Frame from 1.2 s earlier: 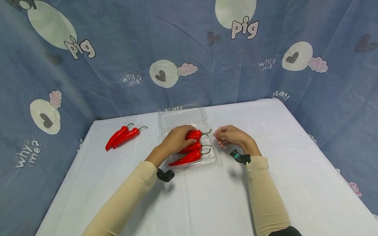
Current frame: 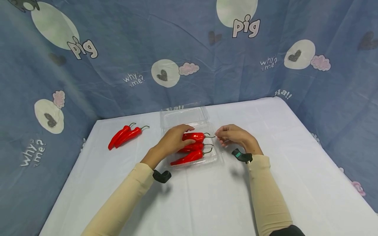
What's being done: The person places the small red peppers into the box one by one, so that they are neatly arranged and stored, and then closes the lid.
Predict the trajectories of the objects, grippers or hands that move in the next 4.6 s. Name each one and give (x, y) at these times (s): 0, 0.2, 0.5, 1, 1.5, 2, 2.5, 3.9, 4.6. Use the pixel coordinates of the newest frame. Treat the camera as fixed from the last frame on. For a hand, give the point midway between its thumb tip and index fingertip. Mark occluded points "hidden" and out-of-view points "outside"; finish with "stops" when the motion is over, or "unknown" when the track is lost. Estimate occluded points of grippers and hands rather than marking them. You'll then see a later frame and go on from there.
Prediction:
left hand: (189, 136) (185, 135) (177, 133) (163, 133) (148, 131) (138, 132) (133, 133) (130, 135) (130, 137)

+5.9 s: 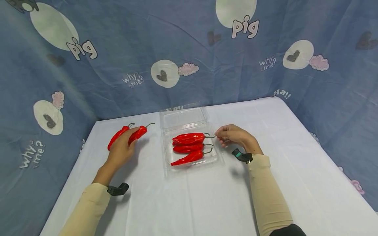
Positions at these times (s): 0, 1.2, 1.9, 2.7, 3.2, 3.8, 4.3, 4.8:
red chili pepper: (136, 135) (162, 134) (190, 145) (192, 147) (191, 149) (188, 150) stops
left hand: (134, 135) (159, 134) (185, 146) (189, 149) (188, 149) (167, 141) (151, 134) (139, 131)

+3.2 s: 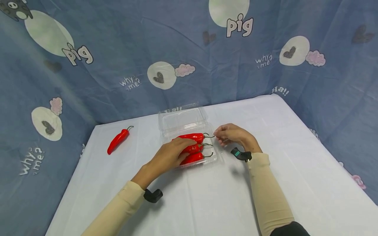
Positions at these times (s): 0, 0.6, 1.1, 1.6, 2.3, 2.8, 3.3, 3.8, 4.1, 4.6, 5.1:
red chili pepper: (118, 140) (118, 140) (118, 140) (119, 138) (121, 137) (120, 137) (120, 139) (121, 141) (121, 142) (125, 143) (132, 140)
left hand: (187, 149) (166, 142) (149, 136) (137, 133) (120, 136) (118, 138) (116, 139) (116, 142) (116, 142) (121, 143) (128, 141)

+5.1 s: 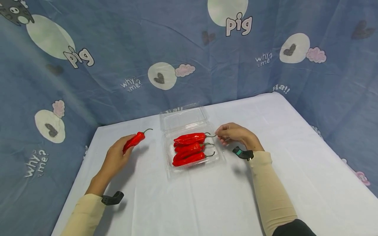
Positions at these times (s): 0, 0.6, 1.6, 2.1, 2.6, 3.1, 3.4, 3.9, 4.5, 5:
red chili pepper: (133, 140) (140, 141) (152, 143) (158, 145) (168, 148) (176, 150) (179, 150) (186, 150) (196, 151) (199, 152)
left hand: (129, 142) (137, 142) (150, 144) (155, 146) (165, 149) (173, 151) (175, 151) (182, 152) (191, 152) (193, 152)

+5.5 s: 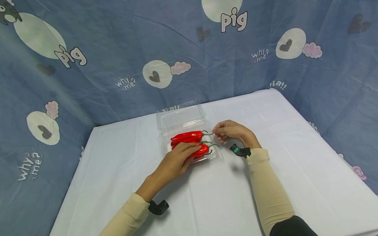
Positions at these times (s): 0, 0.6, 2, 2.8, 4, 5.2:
red chili pepper: (197, 152) (196, 153) (187, 154) stops
clear plastic box with hinged lid: (181, 117) (181, 117) (181, 117) (181, 117) (180, 116) (175, 104)
left hand: (191, 152) (193, 154) (152, 125) (147, 124) (153, 123) (149, 119)
right hand: (208, 133) (208, 133) (212, 145) (211, 153) stops

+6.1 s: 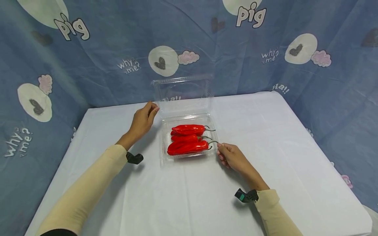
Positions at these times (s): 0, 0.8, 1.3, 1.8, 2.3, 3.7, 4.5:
clear plastic box with hinged lid: (184, 94) (185, 105) (188, 121) (188, 132) (189, 136) stops
left hand: (153, 109) (153, 119) (151, 125) (153, 132) (152, 133) (157, 158) (160, 164)

